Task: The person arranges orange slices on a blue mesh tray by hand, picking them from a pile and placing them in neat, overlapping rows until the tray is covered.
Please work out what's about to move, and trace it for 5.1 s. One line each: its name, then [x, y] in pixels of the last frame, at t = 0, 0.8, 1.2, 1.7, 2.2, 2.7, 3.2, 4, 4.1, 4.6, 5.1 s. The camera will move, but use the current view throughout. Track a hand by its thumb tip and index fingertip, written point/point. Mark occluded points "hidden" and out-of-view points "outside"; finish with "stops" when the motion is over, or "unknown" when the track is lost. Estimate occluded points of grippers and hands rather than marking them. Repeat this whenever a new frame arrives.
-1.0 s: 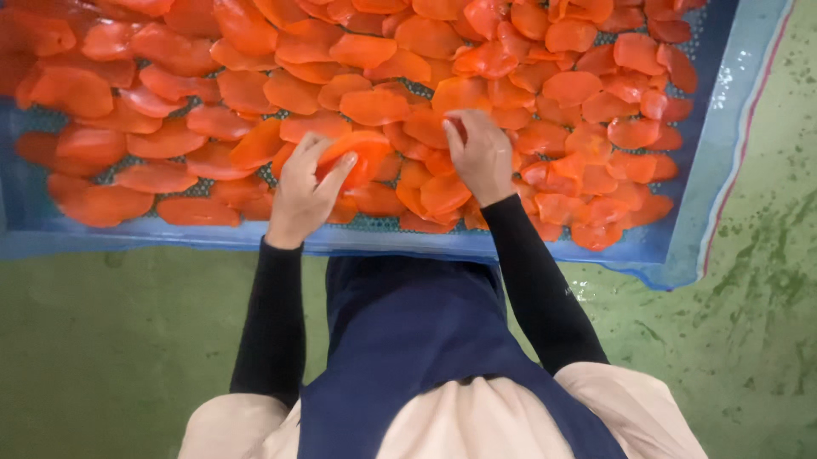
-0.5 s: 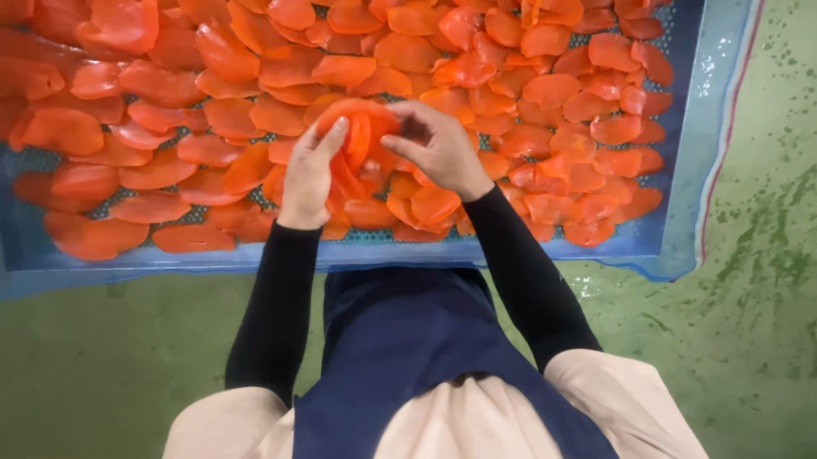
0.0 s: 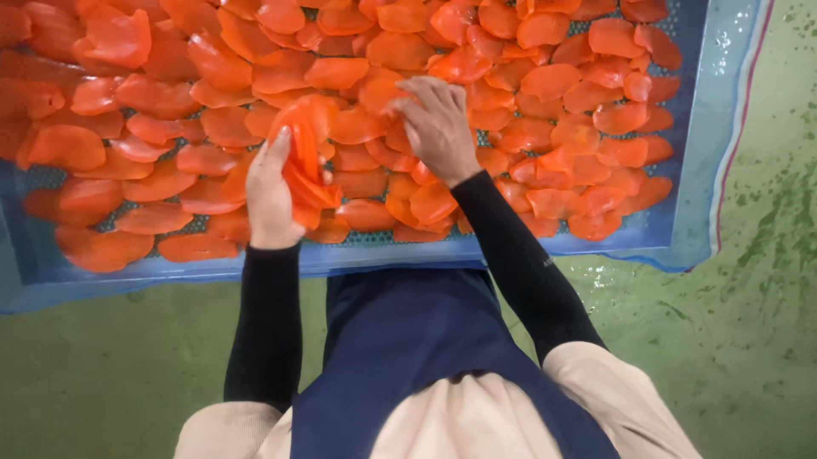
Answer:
stack of orange slices: [308, 156] [453, 197] hidden hidden hidden hidden hidden hidden hidden hidden hidden
orange slice: [383, 93] [446, 105] [446, 105] [446, 105] [446, 105] hidden hidden hidden hidden hidden hidden
orange slice: hidden [485, 163] [538, 146] [561, 156] [587, 143] [577, 173] hidden hidden hidden hidden hidden
orange slice: hidden hidden hidden hidden hidden hidden [523, 248] [660, 153] [672, 128] [702, 95] [629, 208]
orange slice: hidden hidden hidden hidden hidden hidden hidden hidden hidden outside [609, 8]
left hand: [290, 133]/[307, 139] [490, 167]/[488, 155] [535, 179]/[523, 138] [548, 141]/[544, 128] [578, 141]/[567, 121] [532, 187]/[535, 174] [522, 250]/[501, 226] [661, 162]/[655, 128] [663, 145]/[667, 104] [703, 86]/[699, 73] [605, 195]/[594, 192]
right hand: [406, 115]/[394, 109] [497, 165]/[494, 147] [536, 160]/[546, 141] [586, 152]/[577, 145] [596, 151]/[592, 137] [573, 115]/[571, 83] [569, 169]/[572, 168] [667, 144]/[658, 135] [678, 120]/[670, 110] outside [630, 26]/[627, 8]

